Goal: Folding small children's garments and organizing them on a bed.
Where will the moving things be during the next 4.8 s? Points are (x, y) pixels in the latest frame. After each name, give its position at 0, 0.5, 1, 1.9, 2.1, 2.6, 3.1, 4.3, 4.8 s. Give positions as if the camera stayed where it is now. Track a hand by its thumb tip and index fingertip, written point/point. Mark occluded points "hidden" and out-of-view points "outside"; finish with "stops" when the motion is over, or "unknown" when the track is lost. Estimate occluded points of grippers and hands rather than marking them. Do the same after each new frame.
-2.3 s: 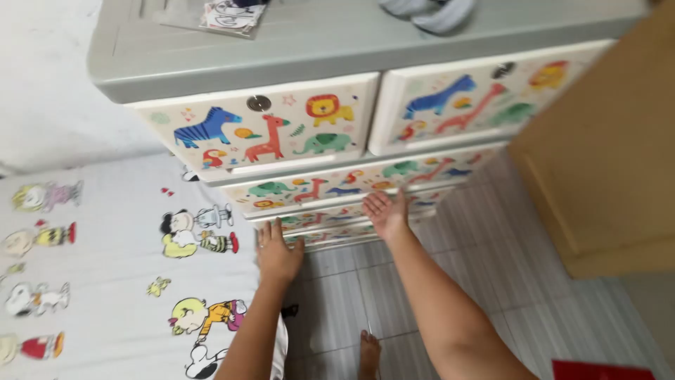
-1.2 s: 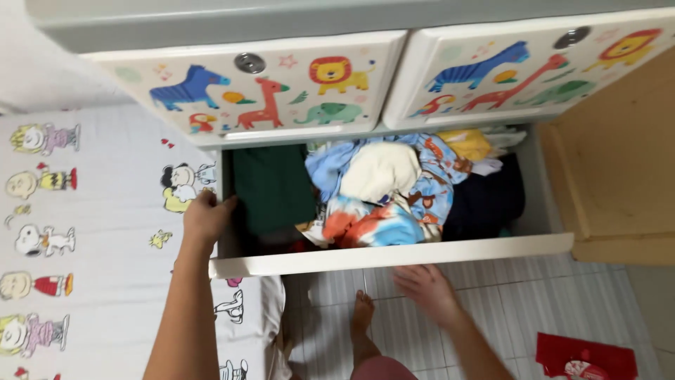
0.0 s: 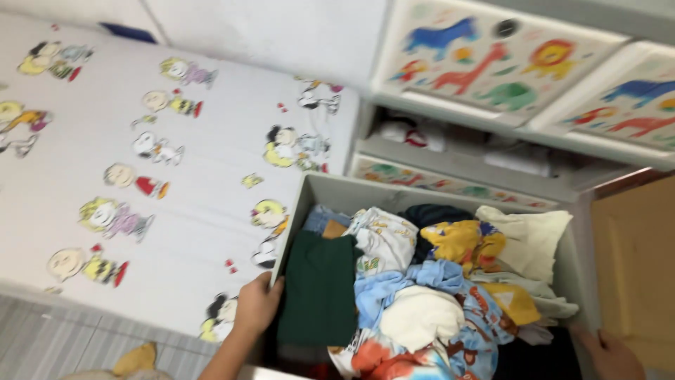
gray drawer with animal-print front: (432, 293) (298, 273) (258, 236) (264, 196) (265, 190) (203, 175) stops
cream hoodie with orange drawstrings: (420, 317) (420, 317) (420, 317) (420, 317) (420, 317) (289, 203) (203, 195) (182, 266) (160, 264)
left hand: (281, 278)/(274, 286) (123, 249)/(119, 255) (112, 154)/(110, 159) (229, 88)/(222, 88) (243, 82)/(239, 84) (160, 103)/(164, 88) outside/(1, 111) (177, 181)/(195, 177) (128, 218)/(149, 207)
right hand: (579, 329)/(586, 334) (431, 294)/(433, 306) (361, 297)/(362, 310) (276, 300)/(282, 313) (269, 296)/(274, 309) (205, 193)/(222, 194) (9, 152)/(25, 143) (140, 373)/(162, 374) (103, 305)/(110, 319)

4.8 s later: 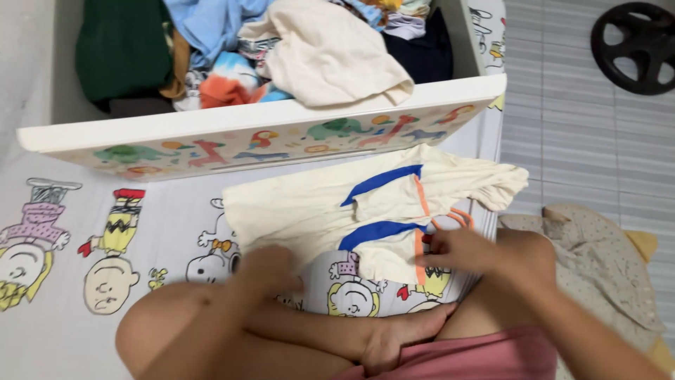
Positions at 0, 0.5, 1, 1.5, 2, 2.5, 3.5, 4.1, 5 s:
gray drawer with animal-print front: (264, 69) (264, 69) (264, 69) (264, 69) (264, 69) (264, 69) (219, 13) (239, 13) (190, 15)
cream hoodie with orange drawstrings: (364, 211) (349, 218) (353, 212) (354, 211) (349, 217) (365, 217) (358, 211) (406, 152) (417, 165)
cream printed T-shirt: (335, 53) (335, 53) (335, 53) (335, 53) (335, 53) (335, 53) (335, 53) (335, 53) outside
left hand: (298, 281)/(280, 263) (224, 262)/(226, 259) (244, 226)/(231, 229) (239, 214)/(236, 201) (301, 216)/(290, 192) (401, 226)/(391, 189) (350, 60)/(326, 23) (368, 79)/(337, 52) outside
right hand: (423, 261)/(436, 254) (427, 239)/(432, 247) (512, 185)/(523, 179) (492, 176)/(515, 171) (340, 220)/(338, 196) (419, 197)/(431, 180) (370, 201)/(395, 178) (419, 119)/(461, 93) (430, 101)/(469, 69)

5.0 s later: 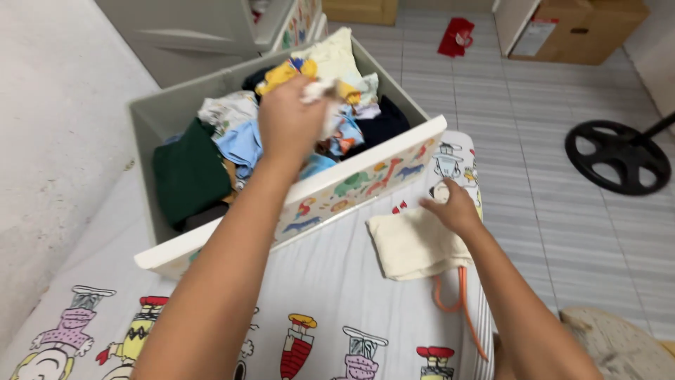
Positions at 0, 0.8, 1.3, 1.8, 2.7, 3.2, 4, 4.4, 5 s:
cream printed T-shirt: (320, 103) (374, 228) (286, 244) (387, 305) (379, 325) (382, 320) (384, 287) (308, 311) (350, 298)
left hand: (329, 92)/(316, 88) (402, 166)/(427, 211) (76, 208)/(113, 188) (201, 247)/(212, 250) (276, 341)/(283, 324) outside (299, 312)/(294, 303) (228, 320)/(220, 304) (313, 302)/(297, 309)
right hand: (421, 203)/(447, 180) (333, 227)/(346, 179) (489, 169)/(470, 139) (518, 182)/(513, 176) (488, 269)/(474, 254) (515, 318)/(525, 314) (466, 249)/(484, 243) (402, 282)/(417, 267) (377, 291)/(408, 275)

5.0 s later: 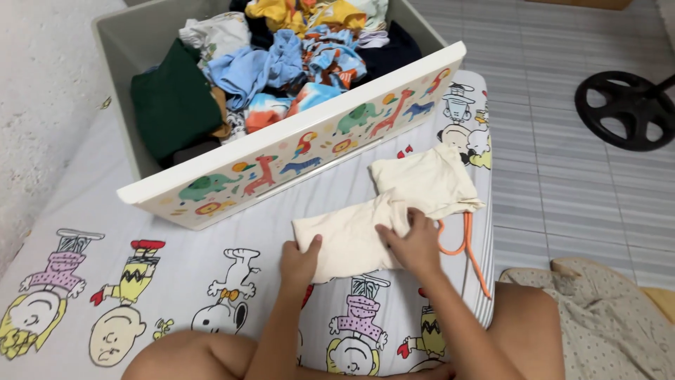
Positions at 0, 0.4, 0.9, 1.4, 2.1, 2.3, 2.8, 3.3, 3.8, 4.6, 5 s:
cream hoodie with orange drawstrings: (425, 182) (425, 182) (441, 166) (444, 176) stops
cream printed T-shirt: (353, 239) (413, 178) (432, 151) (441, 151) (491, 141) stops
dark green Nike shirt: (174, 103) (174, 103) (174, 103) (174, 103) (174, 103) (179, 89) (337, 64) (436, 142) (447, 129) (407, 128) (407, 128)
left hand: (318, 238)/(303, 246) (373, 177)/(364, 177) (407, 164)/(400, 160) (402, 179)/(384, 175) (259, 112)/(214, 71) (206, 122)/(192, 98) outside (396, 150)/(389, 141) (406, 157)/(403, 137) (229, 147)/(195, 110) (213, 130)/(201, 107)
right hand: (382, 228)/(413, 213) (449, 161)/(476, 142) (464, 142)/(474, 142) (414, 150)/(438, 128) (345, 203)/(354, 177) (343, 203)/(351, 176) (387, 117)/(363, 111) (463, 128)/(464, 117) (402, 139)/(417, 115) (308, 209)/(314, 183) (305, 208)/(314, 182)

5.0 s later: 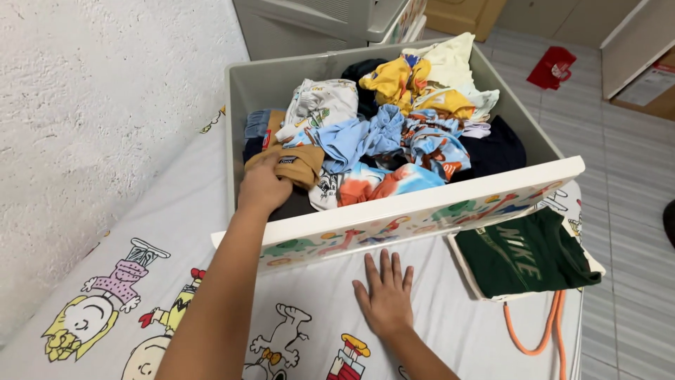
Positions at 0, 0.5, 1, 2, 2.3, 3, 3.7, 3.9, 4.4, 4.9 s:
mustard brown T-shirt: (287, 167) (283, 166) (305, 129) (525, 247) (518, 235) (533, 249) stops
white garment with yellow print: (321, 106) (321, 106) (321, 106) (321, 106) (321, 106) (321, 106) (295, 89) (294, 42) (451, 311) (400, 328)
blue bear-print shorts: (303, 137) (303, 137) (303, 137) (303, 137) (303, 137) (303, 137) (309, 110) (307, 110) (439, 365) outside
left hand: (283, 179)/(276, 154) (288, 177)/(290, 146) (309, 80)/(306, 96) (471, 256)/(460, 253) (532, 259)/(522, 227) (382, 142)/(385, 119) (292, 122)/(273, 114) (314, 65)/(305, 57) (430, 370)/(451, 350) (384, 336)/(362, 293)
right hand: (355, 284)/(370, 255) (353, 283)/(368, 255) (393, 270)/(377, 261) (565, 236)/(559, 230) (546, 223)/(554, 212) (489, 244)/(502, 223) (398, 291)/(408, 265) (400, 291)/(411, 264) (504, 298)/(456, 282) (413, 325)/(444, 287)

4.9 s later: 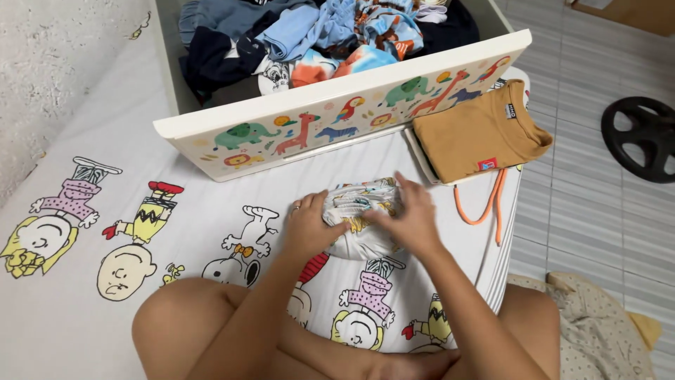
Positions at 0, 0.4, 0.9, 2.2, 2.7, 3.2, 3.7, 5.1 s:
white garment with yellow print: (362, 222) (355, 227) (372, 279) (376, 176) (364, 189) stops
blue bear-print shorts: (364, 186) (364, 186) (364, 186) (356, 214) (338, 207) (338, 207) (338, 207) hidden
light blue shirt: (306, 27) (306, 27) (306, 27) (306, 27) (320, 31) (332, 40) (360, 151) (356, 174)
left hand: (346, 225)/(325, 192) (337, 230)/(323, 204) (327, 223)/(319, 207) (357, 196)/(346, 181) (323, 62)/(306, 40) outside (325, 106)/(333, 103) (302, 196)/(306, 173)
right hand: (371, 210)/(400, 178) (369, 223)/(377, 210) (398, 276)/(387, 253) (359, 178)/(370, 146) (358, 173)/(370, 142) (381, 159)/(374, 147) (422, 165)/(414, 151) (369, 126)/(369, 113)

